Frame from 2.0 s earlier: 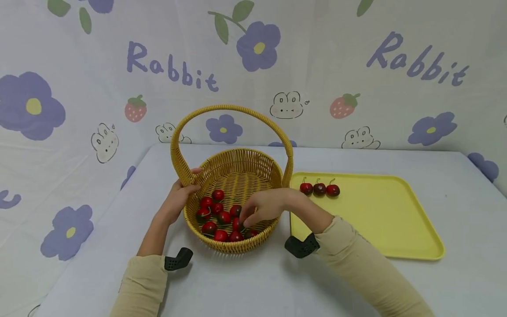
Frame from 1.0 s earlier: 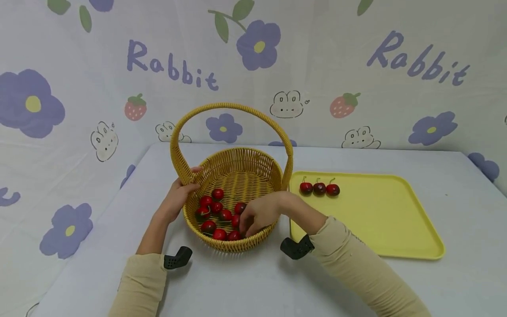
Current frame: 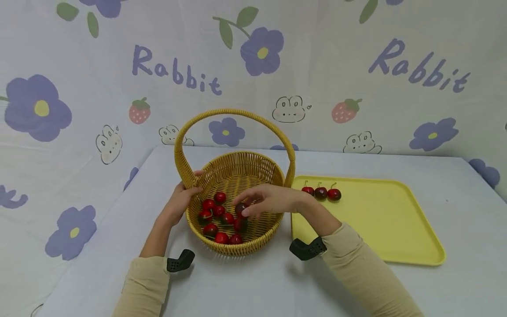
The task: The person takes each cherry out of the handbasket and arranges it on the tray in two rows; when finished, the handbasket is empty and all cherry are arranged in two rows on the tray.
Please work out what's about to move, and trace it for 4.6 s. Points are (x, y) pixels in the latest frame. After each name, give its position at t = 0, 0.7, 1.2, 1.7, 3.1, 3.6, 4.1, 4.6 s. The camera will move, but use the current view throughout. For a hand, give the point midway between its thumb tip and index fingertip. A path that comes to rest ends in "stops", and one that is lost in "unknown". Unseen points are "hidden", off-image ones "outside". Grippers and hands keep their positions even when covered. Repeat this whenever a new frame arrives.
red cherry: (242, 210) (245, 208) (249, 210) (266, 208) (338, 185) (346, 189) (348, 193) (348, 194)
right hand: (244, 206) (248, 205) (252, 204) (267, 202) (334, 181) (341, 182) (343, 187) (342, 188)

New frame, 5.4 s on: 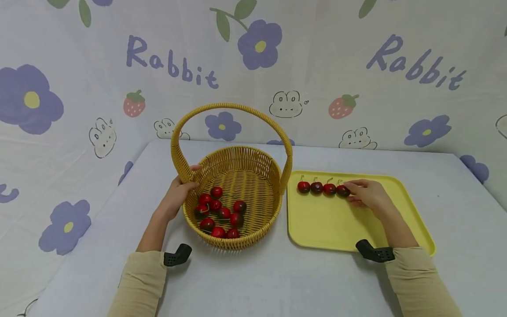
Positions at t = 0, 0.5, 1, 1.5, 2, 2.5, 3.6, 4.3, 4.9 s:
red cherry: (233, 233) (233, 233) (233, 233) (233, 233) (233, 233) (233, 233) (231, 233) (226, 208) (248, 199)
right hand: (341, 181) (349, 170) (336, 172) (307, 185) (270, 193) (244, 202) (236, 228) (230, 207) (248, 198)

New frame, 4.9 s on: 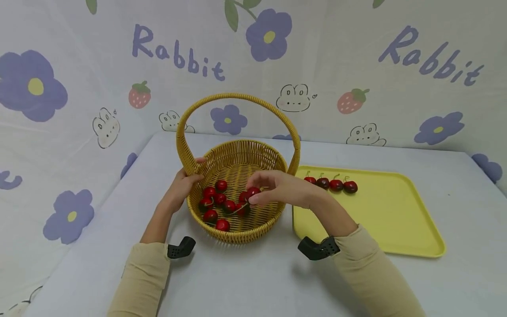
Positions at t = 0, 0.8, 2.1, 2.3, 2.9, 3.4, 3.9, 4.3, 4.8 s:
red cherry: (253, 194) (309, 193) (368, 187) (367, 188) (367, 188) stops
right hand: (253, 192) (305, 189) (361, 180) stops

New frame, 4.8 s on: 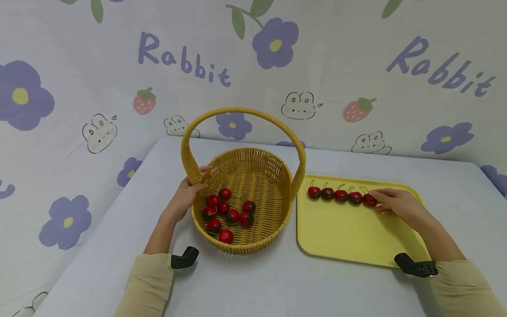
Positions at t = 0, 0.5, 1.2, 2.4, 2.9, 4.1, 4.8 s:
red cherry: (246, 219) (246, 219) (246, 219) (243, 221) (243, 223) (264, 209) (343, 192)
right hand: (364, 189) (368, 181) (295, 203) (245, 211) (246, 218) (264, 207) (337, 189)

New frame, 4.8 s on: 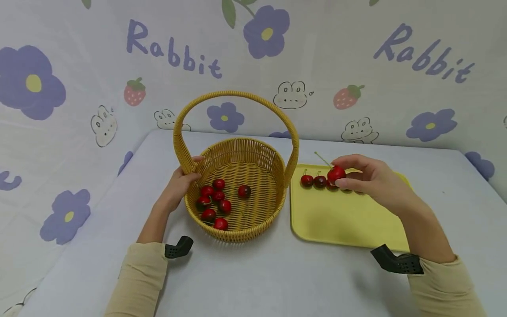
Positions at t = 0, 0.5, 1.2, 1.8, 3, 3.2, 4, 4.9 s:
red cherry: (337, 175) (367, 165) (381, 178) (378, 186) stops
right hand: (331, 172) (359, 163) (372, 172) (368, 180) (374, 178) (381, 172) (330, 164) (241, 196)

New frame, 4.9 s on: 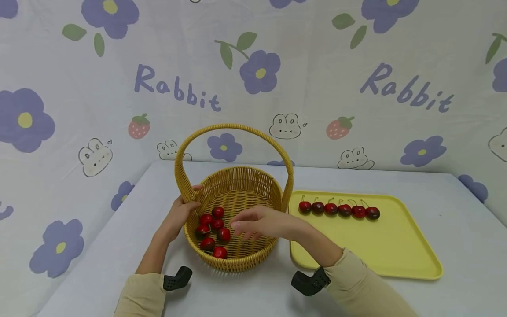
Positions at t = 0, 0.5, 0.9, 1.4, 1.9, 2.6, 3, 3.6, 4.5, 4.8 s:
red cherry: (219, 253) (219, 253) (218, 253) (220, 251) (233, 232) (294, 215) (323, 209) (360, 203) (389, 210) (387, 210)
right hand: (239, 220) (226, 237) (224, 245) (225, 244) (236, 226) (291, 211) (317, 203) (351, 195) (379, 202) (377, 203)

